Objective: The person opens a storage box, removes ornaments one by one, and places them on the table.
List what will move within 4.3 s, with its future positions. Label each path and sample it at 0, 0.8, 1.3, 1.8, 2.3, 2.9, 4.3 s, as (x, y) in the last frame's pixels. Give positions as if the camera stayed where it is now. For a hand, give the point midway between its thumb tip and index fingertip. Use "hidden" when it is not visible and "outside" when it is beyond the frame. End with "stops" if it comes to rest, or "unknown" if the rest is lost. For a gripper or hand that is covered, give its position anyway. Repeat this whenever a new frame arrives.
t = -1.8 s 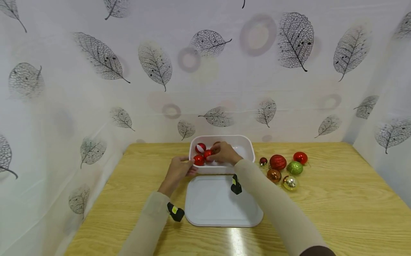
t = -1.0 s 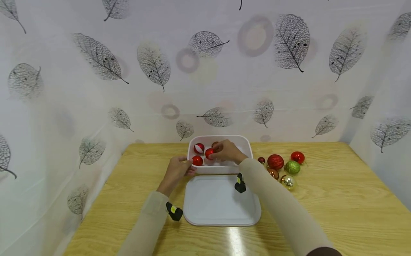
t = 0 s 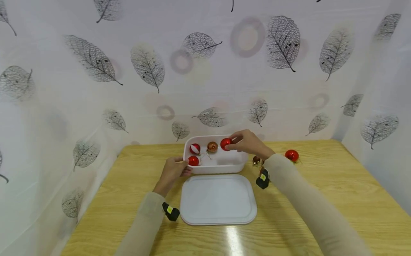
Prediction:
shiny red ornament: (226, 144) (263, 145) (286, 151) (299, 161) (301, 169) (301, 170) (301, 166)
right hand: (226, 145) (264, 144) (287, 150) (302, 160) (304, 168) (304, 168) (272, 147)

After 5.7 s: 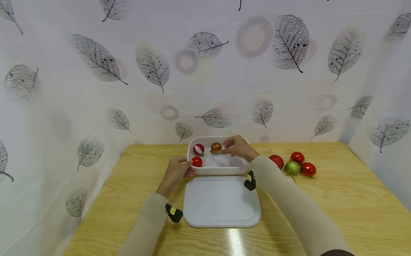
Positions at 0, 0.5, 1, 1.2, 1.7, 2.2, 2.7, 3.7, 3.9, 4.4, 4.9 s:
shiny copper ornament: (216, 148) (216, 147) (215, 149) (216, 148) (217, 144) (223, 141) (236, 141) (282, 155) (291, 160) (305, 171) (306, 179)
right hand: (221, 149) (218, 146) (215, 148) (215, 148) (216, 144) (221, 141) (235, 142) (281, 155) (291, 160) (304, 172) (306, 180)

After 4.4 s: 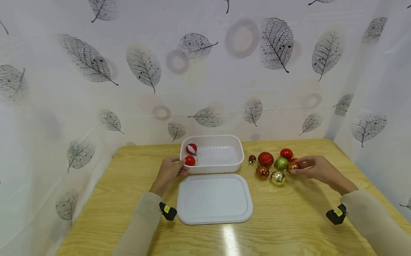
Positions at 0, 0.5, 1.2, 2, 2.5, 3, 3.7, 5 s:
shiny copper ornament: (293, 166) (294, 174) stops
right hand: (292, 168) (294, 175) (295, 177) (281, 156) (247, 151) (223, 153) (201, 159) (188, 162)

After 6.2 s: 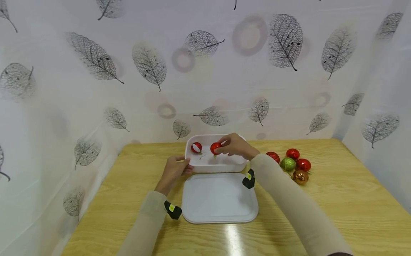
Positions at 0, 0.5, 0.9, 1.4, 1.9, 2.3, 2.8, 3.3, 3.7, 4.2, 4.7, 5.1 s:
shiny red ornament: (216, 149) (229, 143) (243, 140) (264, 143) (286, 147) (303, 155) (316, 167) (318, 176) (319, 177) (321, 180) stops
right hand: (215, 148) (229, 142) (243, 140) (263, 142) (287, 146) (304, 153) (317, 165) (321, 174) (322, 175) (325, 172) (319, 160) (301, 151)

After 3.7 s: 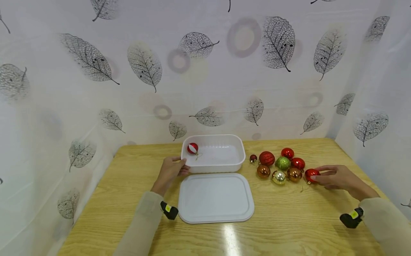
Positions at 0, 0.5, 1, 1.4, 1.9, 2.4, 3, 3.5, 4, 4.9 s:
right hand: (315, 173) (318, 170) (313, 158) (295, 150) (257, 145) (226, 149) (205, 152) (200, 150) (194, 150) (196, 150)

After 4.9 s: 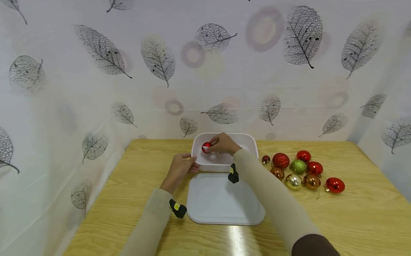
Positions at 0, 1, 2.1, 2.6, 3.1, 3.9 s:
red and white ornament: (207, 147) (226, 143) (261, 148) (274, 164) (275, 180) (275, 190)
right hand: (207, 148) (227, 142) (261, 149) (274, 164) (276, 180) (274, 191)

